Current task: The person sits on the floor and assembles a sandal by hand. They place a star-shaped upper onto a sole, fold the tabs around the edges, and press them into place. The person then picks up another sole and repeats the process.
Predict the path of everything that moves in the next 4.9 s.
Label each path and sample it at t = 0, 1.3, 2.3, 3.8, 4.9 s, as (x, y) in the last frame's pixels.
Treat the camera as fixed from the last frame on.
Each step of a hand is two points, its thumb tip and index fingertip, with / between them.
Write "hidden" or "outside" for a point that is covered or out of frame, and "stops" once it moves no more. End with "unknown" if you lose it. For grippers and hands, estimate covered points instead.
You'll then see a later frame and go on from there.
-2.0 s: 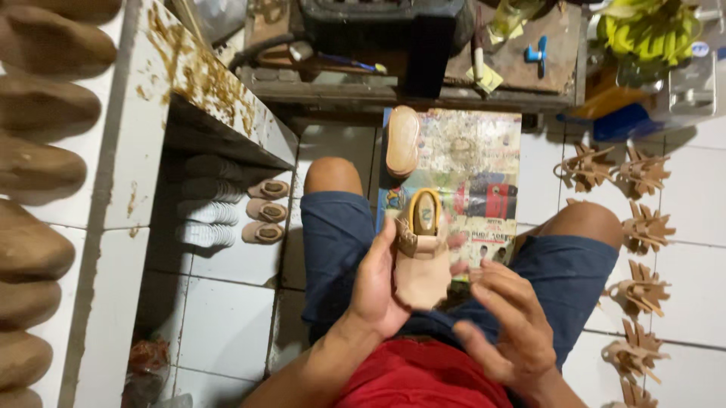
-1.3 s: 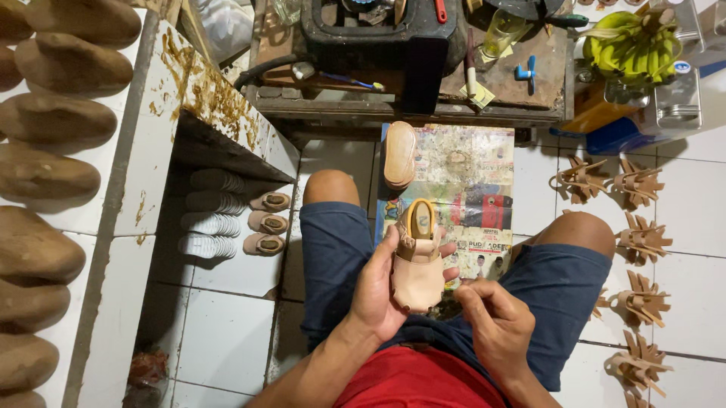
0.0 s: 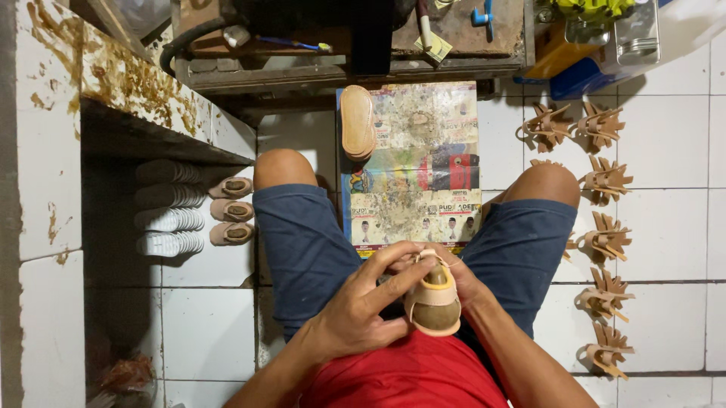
small tan sandal on a shoe last: (434, 295) (394, 261) (412, 302) (379, 245) (388, 241)
left hand: (412, 319)/(434, 262) (370, 248)/(369, 210) (388, 300)/(413, 251) (385, 284)/(377, 240) (386, 279)/(378, 222)
right hand: (427, 245)/(399, 259) (397, 291)/(394, 258) (441, 287)/(419, 238) (404, 292)/(406, 240) (413, 287)/(413, 242)

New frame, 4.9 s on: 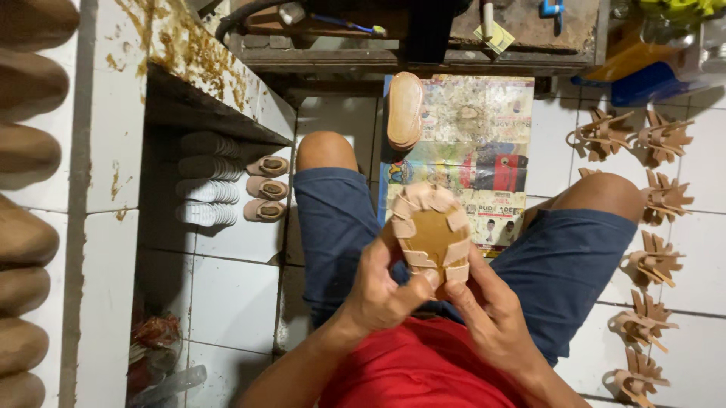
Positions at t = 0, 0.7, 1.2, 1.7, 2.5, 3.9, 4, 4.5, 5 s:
small tan sandal on a shoe last: (432, 236) (438, 234) (428, 281) (432, 302) (373, 258) (375, 232) (347, 227) (260, 248) (252, 227)
left hand: (431, 274)/(427, 215) (438, 269)/(430, 210) (415, 264)/(431, 247) (430, 270)/(427, 277) (355, 251)/(370, 212) (375, 263)/(325, 201) (353, 256)/(319, 206) (248, 234)/(253, 240) (252, 221)/(247, 224)
right hand: (452, 286)/(455, 240) (452, 259)/(439, 239) (450, 273)/(439, 246) (448, 278)/(435, 254) (447, 244)/(442, 235) (395, 280)/(410, 219) (371, 277)/(370, 217) (475, 229)/(477, 210) (497, 232)/(498, 238)

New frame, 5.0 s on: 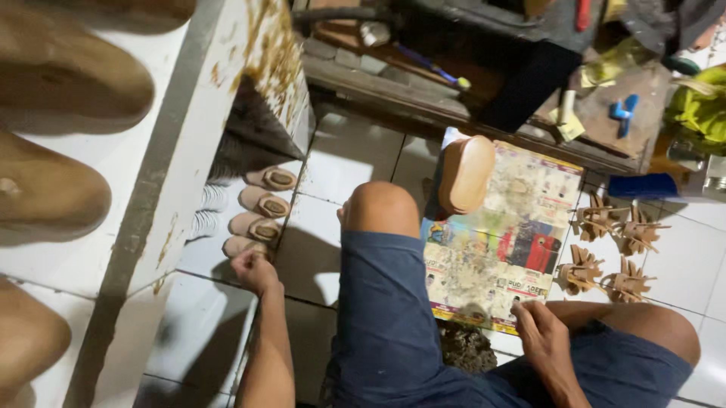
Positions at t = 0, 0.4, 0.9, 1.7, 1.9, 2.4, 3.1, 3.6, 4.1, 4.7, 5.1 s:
small tan sandal on a shoe last: (272, 178) (272, 178) (272, 178) (305, 194) (337, 202) (409, 245) (414, 246) stops
dark red rod tool with a white end: (568, 97) (568, 97) (564, 90) (532, 257) (503, 255) (425, 286) (440, 275) (452, 293) (466, 295) (452, 257) (453, 263)
left hand: (247, 241)/(240, 243) (278, 238)/(287, 231) (306, 231)/(305, 229) (274, 181)/(289, 167) (302, 185)/(340, 169) (426, 231)/(416, 208) (440, 229)/(431, 205) (438, 228)/(430, 205) (438, 230)/(431, 208) (432, 224)/(431, 207) (425, 221)/(428, 210)
right hand: (519, 311)/(516, 315) (514, 237)/(513, 235) (550, 100)/(565, 100) (528, 276)/(510, 263) (512, 280)/(492, 266) (443, 306)/(444, 281) (460, 291)/(463, 269) (462, 305)/(466, 284) (472, 306)/(475, 283) (462, 280)/(471, 256) (463, 284)/(470, 261)

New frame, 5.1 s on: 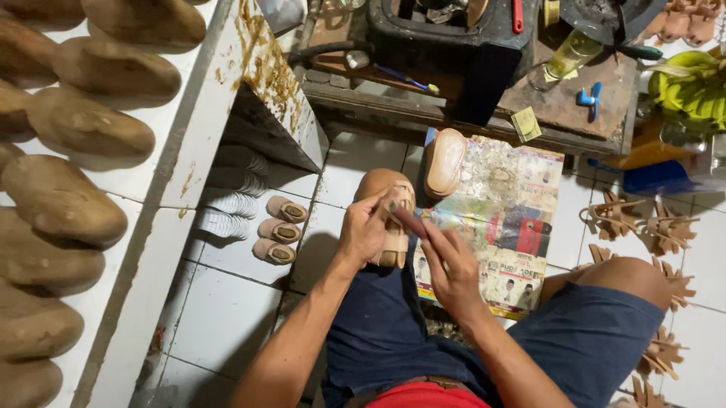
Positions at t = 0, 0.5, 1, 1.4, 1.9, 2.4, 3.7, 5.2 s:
dark red rod tool with a white end: (413, 223) (427, 244) (407, 213) (522, 205) (559, 6) (556, 13) (572, 91) outside
left hand: (394, 194)/(403, 191) (386, 193)/(400, 201) (380, 192)/(399, 211) (376, 197)/(389, 210) (369, 208)/(383, 202) (368, 212)/(380, 211) (381, 189)/(396, 180) (374, 204)/(388, 201)
right hand: (428, 245)/(429, 222) (430, 256)/(430, 232) (422, 236)/(423, 214) (491, 210)/(496, 203) (555, 25)/(558, 3) (551, 33)/(553, 18) (584, 91)/(558, 101) (550, 18)/(562, 18)

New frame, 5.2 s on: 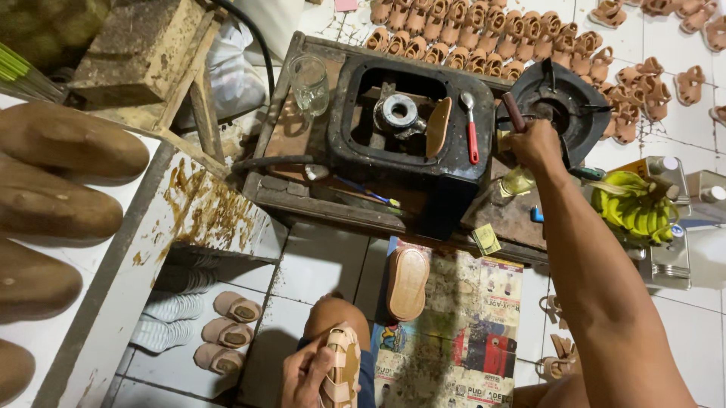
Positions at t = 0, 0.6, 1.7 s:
dark red rod tool with a white end: (515, 114) (513, 114) (544, 98)
right hand: (499, 141)/(510, 141) (501, 140)/(508, 139) (519, 107)/(534, 109)

